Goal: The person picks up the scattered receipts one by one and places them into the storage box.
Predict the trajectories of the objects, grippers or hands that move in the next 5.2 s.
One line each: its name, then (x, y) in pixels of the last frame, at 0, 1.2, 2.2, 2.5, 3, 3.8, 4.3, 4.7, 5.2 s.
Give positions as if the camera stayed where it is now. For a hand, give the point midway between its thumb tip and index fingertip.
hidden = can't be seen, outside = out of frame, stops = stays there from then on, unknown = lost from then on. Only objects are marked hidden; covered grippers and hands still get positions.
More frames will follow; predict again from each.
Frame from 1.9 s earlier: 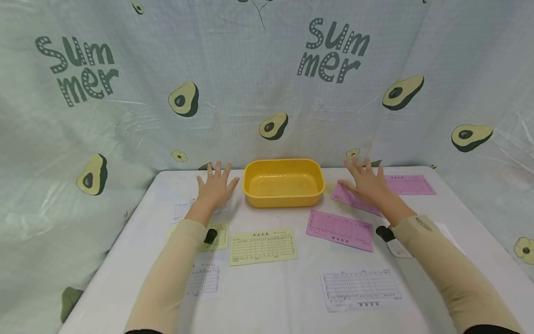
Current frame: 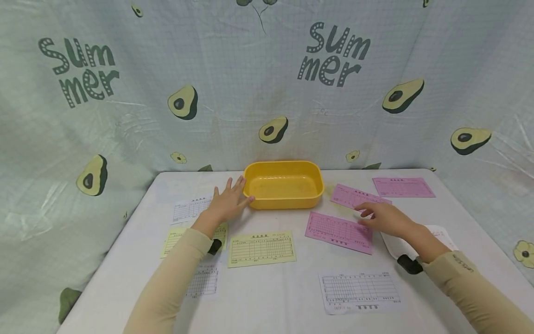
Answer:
pink receipt: (339, 232) (339, 232) (339, 230) (339, 230) (340, 228) (342, 220) (332, 202) (320, 189) (307, 181)
right hand: (352, 218) (363, 236) (361, 232) (361, 233) (359, 218) (362, 205) (352, 189) (341, 178) (329, 171)

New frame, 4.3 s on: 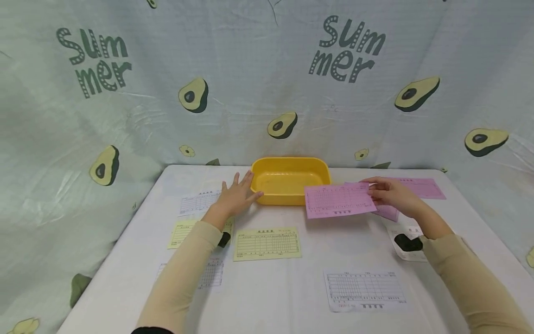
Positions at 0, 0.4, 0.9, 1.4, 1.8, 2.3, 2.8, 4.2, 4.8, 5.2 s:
pink receipt: (340, 200) (328, 186) (315, 178) (303, 173) (297, 171) (292, 172) (288, 178) (288, 185) stops
right hand: (361, 188) (350, 176) (337, 169) (325, 165) (319, 163) (313, 163) (307, 167) (310, 169) (306, 172) (302, 186)

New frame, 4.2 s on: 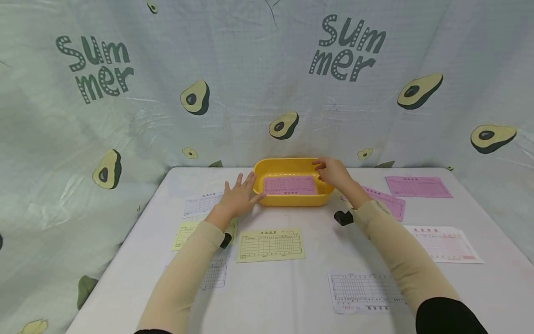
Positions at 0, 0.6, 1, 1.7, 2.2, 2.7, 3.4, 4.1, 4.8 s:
right hand: (312, 169) (308, 172) (303, 187) (299, 212) (296, 227) (293, 230) (292, 234) (291, 230) (296, 222)

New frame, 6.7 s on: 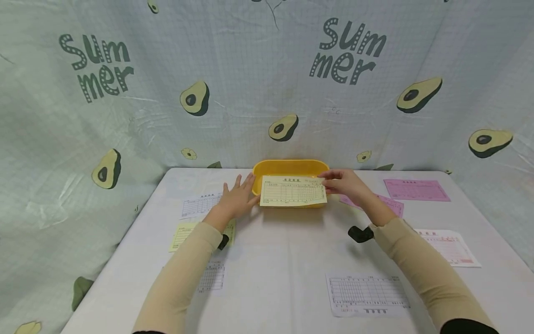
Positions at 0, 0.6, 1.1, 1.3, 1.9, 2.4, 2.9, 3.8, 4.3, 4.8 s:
yellow receipt: (293, 190) (292, 177) (291, 182) (288, 182) (287, 188) stops
right hand: (317, 179) (315, 168) (311, 168) (307, 169) (304, 173) (311, 171) (319, 171) (348, 173) (370, 176) (387, 187)

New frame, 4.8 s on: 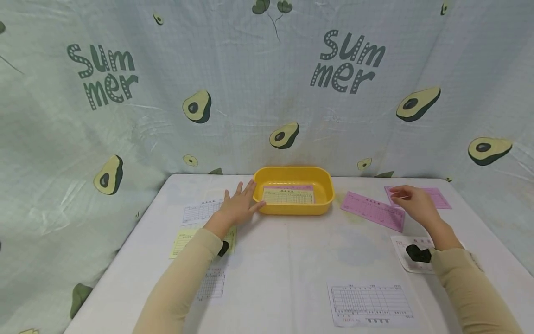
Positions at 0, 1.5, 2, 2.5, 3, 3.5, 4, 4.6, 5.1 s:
pink receipt: (374, 211) hidden hidden (373, 209) (373, 206) (380, 194) (380, 182) (365, 175) (339, 178)

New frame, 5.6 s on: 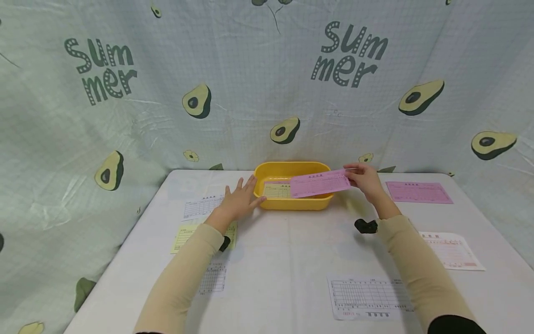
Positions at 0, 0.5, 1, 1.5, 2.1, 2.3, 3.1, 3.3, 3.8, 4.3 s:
pink receipt: (320, 184) (304, 184) (293, 184) (290, 184) (292, 187) stops
right hand: (341, 170) (325, 168) (314, 169) (311, 168) (310, 169) (312, 169) (335, 162) (346, 161) (377, 164) (403, 172)

